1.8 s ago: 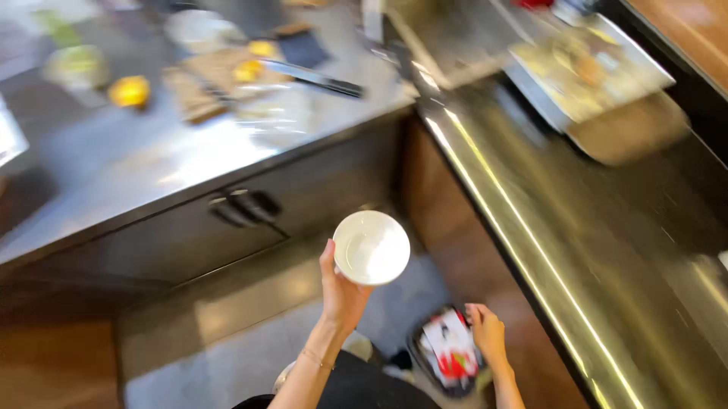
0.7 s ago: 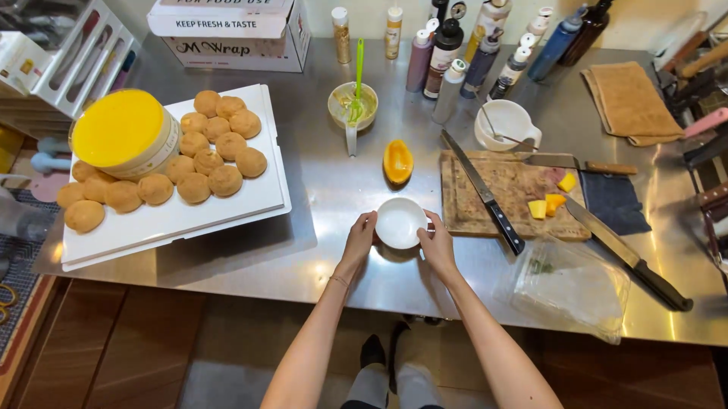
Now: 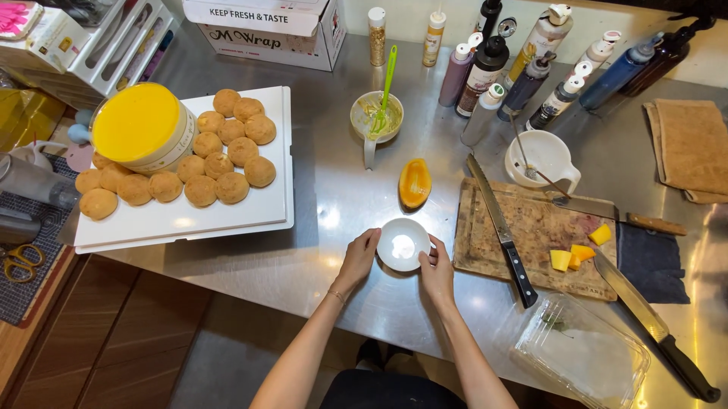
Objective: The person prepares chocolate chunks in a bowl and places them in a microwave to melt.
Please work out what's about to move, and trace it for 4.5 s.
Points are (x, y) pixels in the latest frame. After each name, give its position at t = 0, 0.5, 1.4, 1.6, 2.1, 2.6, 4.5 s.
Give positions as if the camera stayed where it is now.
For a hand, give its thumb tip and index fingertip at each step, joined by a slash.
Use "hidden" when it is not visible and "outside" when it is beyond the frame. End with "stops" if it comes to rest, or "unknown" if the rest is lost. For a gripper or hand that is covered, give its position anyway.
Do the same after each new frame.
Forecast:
small white bowl: (403, 244) (403, 242) hidden hidden hidden hidden (23, 395)
left hand: (379, 231)/(382, 239) (380, 227)/(385, 233) (301, 151)/(307, 155) outside unknown
right hand: (422, 254)/(429, 235) (422, 251)/(429, 233) (422, 174)/(431, 142) outside unknown

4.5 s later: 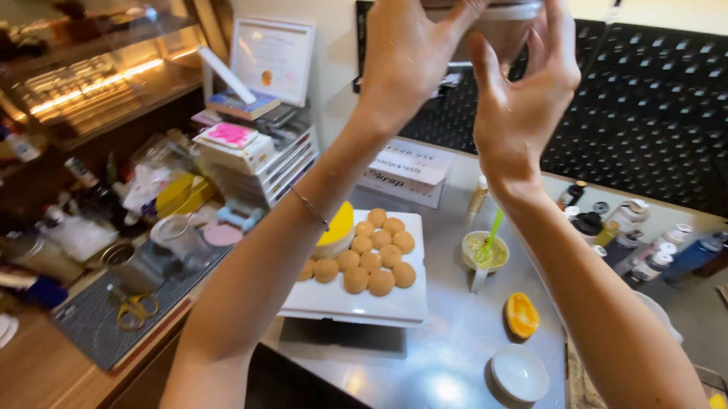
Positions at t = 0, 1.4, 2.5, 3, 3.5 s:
stack of translucent lidded plastic boxes: (489, 23) (179, 261) (184, 263) (172, 261) hidden
left hand: outside (196, 308)/(175, 293) (207, 312)/(192, 303) (208, 309)/(184, 298) unknown
right hand: (464, 38)/outside (206, 311)/(222, 288) (212, 303)/(223, 279) (210, 301)/(218, 274) (400, 232)/(401, 218)

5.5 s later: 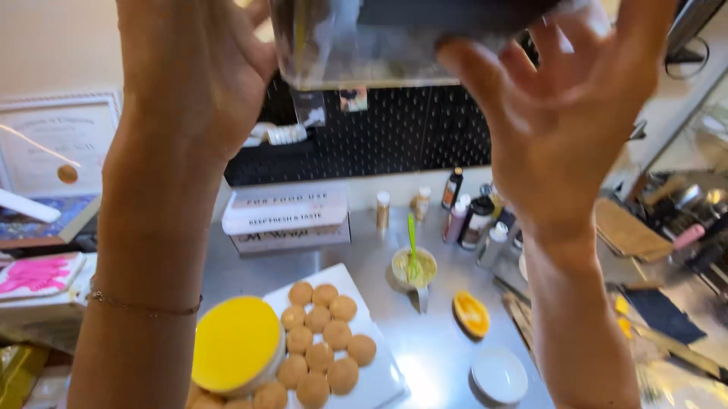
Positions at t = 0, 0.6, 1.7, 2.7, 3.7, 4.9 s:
clear container of dark chocolate chunks: (392, 48) (432, 392) outside outside (325, 378) outside
black snap lid with green seal: (455, 11) (435, 388) (329, 400) (349, 403) (339, 378) outside
left hand: outside (401, 401)/(385, 361) outside (295, 392)/(294, 408) (326, 321)/(325, 341) outside
right hand: (462, 81)/outside (478, 377)/(469, 362) (316, 368)/(309, 364) (384, 358)/(391, 360) (395, 400)/(379, 388) (493, 379)/(462, 381)

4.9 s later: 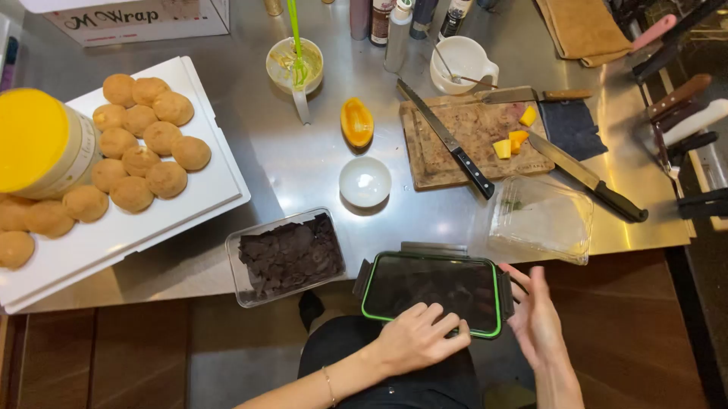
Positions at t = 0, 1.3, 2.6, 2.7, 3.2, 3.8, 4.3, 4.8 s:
black snap lid with green seal: (432, 293) (484, 290) hidden hidden hidden hidden hidden hidden
left hand: (449, 335)/(459, 329) (460, 318)/(453, 317) unknown
right hand: (535, 270)/(495, 264) (520, 253)/(521, 238) outside outside outside outside outside unknown

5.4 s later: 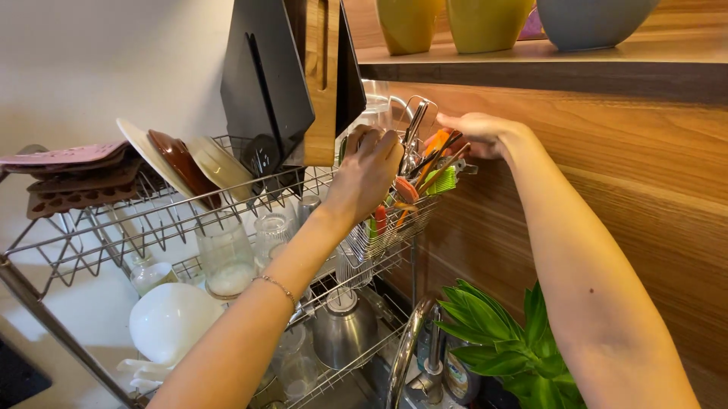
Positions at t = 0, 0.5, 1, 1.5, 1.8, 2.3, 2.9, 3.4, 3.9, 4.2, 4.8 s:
long thin metal spoon: hidden hidden hidden (437, 120) (530, 173) outside hidden hidden outside outside outside
left hand: (386, 167)/(393, 152) (381, 156)/(389, 143) (383, 163)/(389, 152) (386, 165)/(391, 151) (402, 178)/(403, 159) outside unknown
right hand: (437, 119)/(428, 143) (439, 101)/(433, 130) (431, 123)/(418, 150) (444, 113)/(443, 109) (575, 180)/(602, 180) outside outside unknown

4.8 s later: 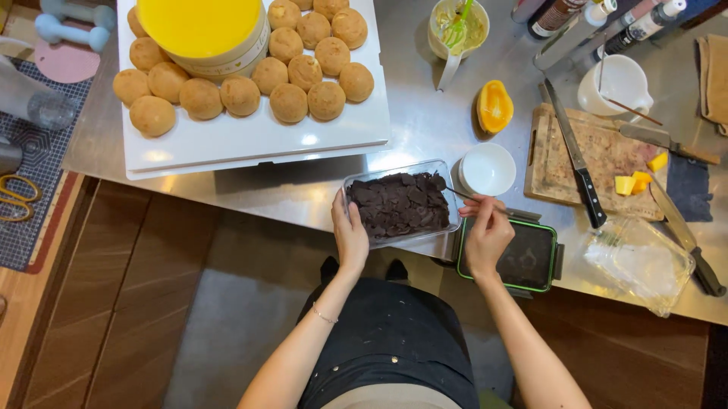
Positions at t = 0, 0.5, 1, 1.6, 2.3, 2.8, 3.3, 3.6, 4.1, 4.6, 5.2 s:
clear container of dark chocolate chunks: (399, 204) (402, 205) (402, 199) (408, 212) (414, 204) (416, 209) (428, 203) (428, 203) (427, 193) (417, 192) (417, 190)
long thin metal spoon: (469, 198) (448, 200) (463, 192) (459, 196) (432, 185) (431, 193) (489, 196) (493, 186) (459, 200) (446, 195) (428, 195)
dark chocolate shard: hidden hidden hidden hidden hidden hidden (447, 168) (464, 174) (468, 163) stops
left hand: (354, 205)/(344, 190) (360, 224)/(343, 197) (360, 226)/(342, 198) (362, 234)/(354, 224) (382, 216)/(368, 193) (389, 199)/(375, 190) (442, 181)/(436, 171) (454, 174)/(450, 171) (404, 204)/(396, 168) (368, 183)/(357, 160) (369, 183)/(361, 156)
right hand: (489, 198)/(473, 199) (444, 205)/(448, 205) (479, 188)/(461, 192) (459, 187)/(443, 192) (453, 180)/(432, 186) (457, 189)/(435, 194) (518, 198)/(493, 198) (508, 187)/(497, 186) (480, 198)/(465, 201) (456, 190)/(442, 195) (432, 186)/(415, 192)

